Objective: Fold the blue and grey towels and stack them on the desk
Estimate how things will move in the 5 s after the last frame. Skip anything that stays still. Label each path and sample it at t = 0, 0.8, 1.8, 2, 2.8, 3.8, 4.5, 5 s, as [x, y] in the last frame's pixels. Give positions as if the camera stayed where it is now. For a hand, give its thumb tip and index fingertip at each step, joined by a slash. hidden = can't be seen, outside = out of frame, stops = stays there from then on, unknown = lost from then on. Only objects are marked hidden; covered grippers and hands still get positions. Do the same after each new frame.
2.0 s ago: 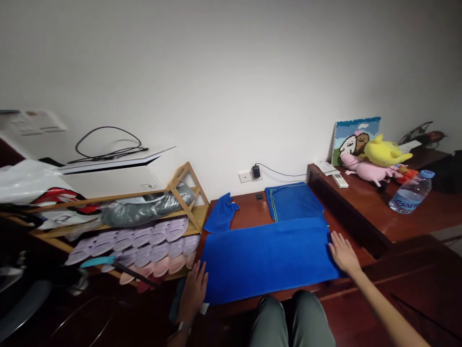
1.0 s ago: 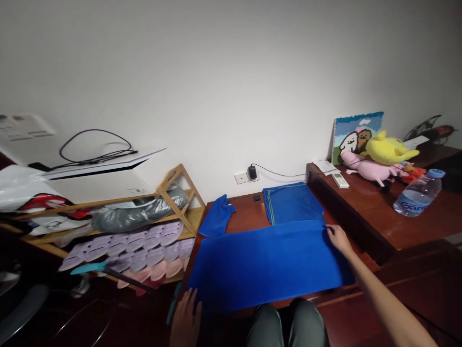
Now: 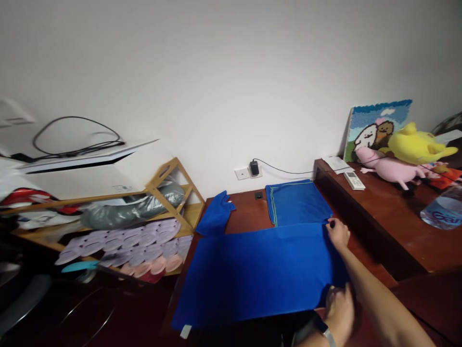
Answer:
blue towel with white tag: [258, 272] [231, 283] [220, 295] [216, 306] outside outside [247, 285] [246, 282]
right hand: [328, 223]/[328, 220] [210, 233]/[206, 233] [201, 246]/[197, 245] [215, 251]/[213, 251] [294, 264]/[293, 251] [342, 325]/[322, 313] [263, 259]/[262, 245] [267, 271]/[271, 254]

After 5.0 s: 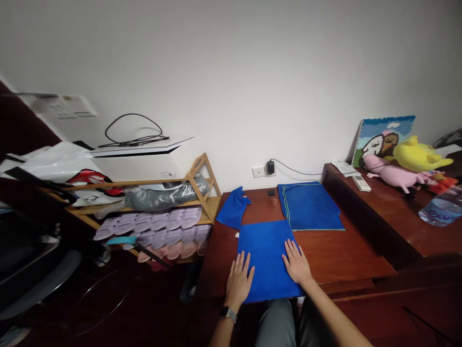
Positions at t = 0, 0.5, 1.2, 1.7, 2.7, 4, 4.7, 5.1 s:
blue towel with white tag: [268, 259] [266, 263] [259, 264] [260, 260] stops
left hand: [253, 267]/[250, 252] [252, 274]/[250, 273] [252, 279]/[246, 271] [254, 258]/[251, 245] [283, 236]/[284, 226] [260, 239]/[261, 229] [240, 238]/[236, 229] [241, 238]/[236, 230]
right hand: [282, 255]/[285, 242] [278, 249]/[277, 236] [274, 251]/[268, 239] [279, 249]/[283, 236] [281, 239]/[282, 227] stops

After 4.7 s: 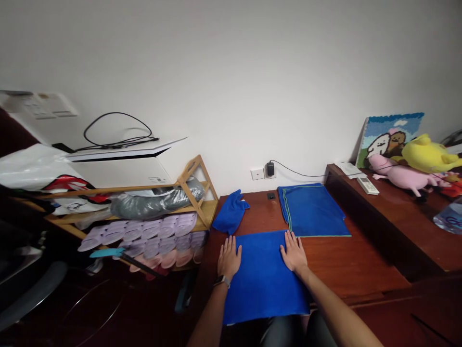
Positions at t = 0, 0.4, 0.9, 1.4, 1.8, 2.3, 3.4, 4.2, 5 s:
left hand: [239, 246]/[234, 236] [240, 246]/[235, 236] [239, 243]/[235, 234] [272, 247]/[267, 235] [235, 250]/[230, 239] [235, 249]/[231, 238] [235, 271]/[230, 257] [281, 277]/[282, 261] [230, 282]/[225, 267]
right hand: [282, 245]/[286, 232] [282, 245]/[286, 232] [280, 242]/[284, 230] [281, 242]/[285, 230] [280, 241]/[285, 229] [285, 258]/[290, 244] [285, 267]/[290, 251] [286, 276]/[291, 258] [290, 276]/[293, 258]

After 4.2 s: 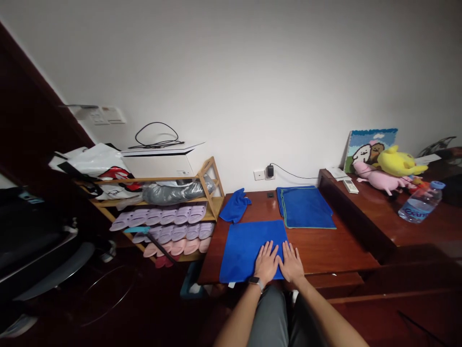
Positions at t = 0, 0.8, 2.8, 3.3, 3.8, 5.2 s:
blue towel with white tag: [251, 251] [251, 251] [261, 254] [306, 281] [306, 179] [302, 201]
left hand: [274, 256]/[275, 245] [232, 260]/[228, 249] [220, 278]/[226, 272] [249, 243]/[251, 242] [277, 172]/[277, 169] unknown
right hand: [278, 256]/[283, 244] [281, 255]/[285, 243] [304, 268]/[298, 264] [361, 242]/[354, 233] [342, 166]/[338, 163] unknown

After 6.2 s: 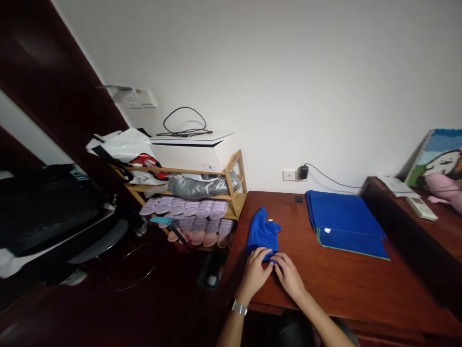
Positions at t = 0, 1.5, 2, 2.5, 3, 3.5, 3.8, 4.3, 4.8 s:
blue towel with white tag: [263, 234] [319, 339] outside hidden outside outside outside outside outside
left hand: [270, 263]/[274, 252] [184, 258]/[182, 253] [376, 341]/[347, 287] [353, 324]/[350, 327] unknown
right hand: [276, 265]/[270, 260] outside/[448, 254] [405, 325]/[378, 303] [372, 330]/[337, 289] [443, 295]/[414, 282] outside outside outside outside

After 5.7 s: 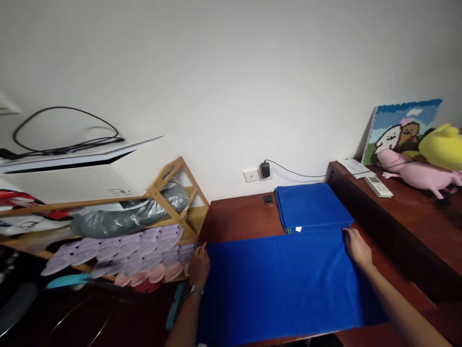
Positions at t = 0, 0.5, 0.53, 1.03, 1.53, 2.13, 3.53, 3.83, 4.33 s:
left hand: [205, 252]/[208, 244] [223, 255]/[223, 243] [223, 256]/[223, 243] [223, 254]/[222, 242] [219, 256]/[217, 243] [221, 258]/[219, 245] [220, 257]/[219, 243] [221, 256]/[219, 243] [233, 270]/[235, 256]
right hand: [345, 234]/[342, 230] [268, 252]/[263, 239] [258, 256]/[255, 242] [317, 244]/[316, 231] [342, 242]/[344, 230] [251, 258]/[251, 243] [265, 254]/[265, 240] [329, 242]/[330, 231] [282, 262]/[281, 246]

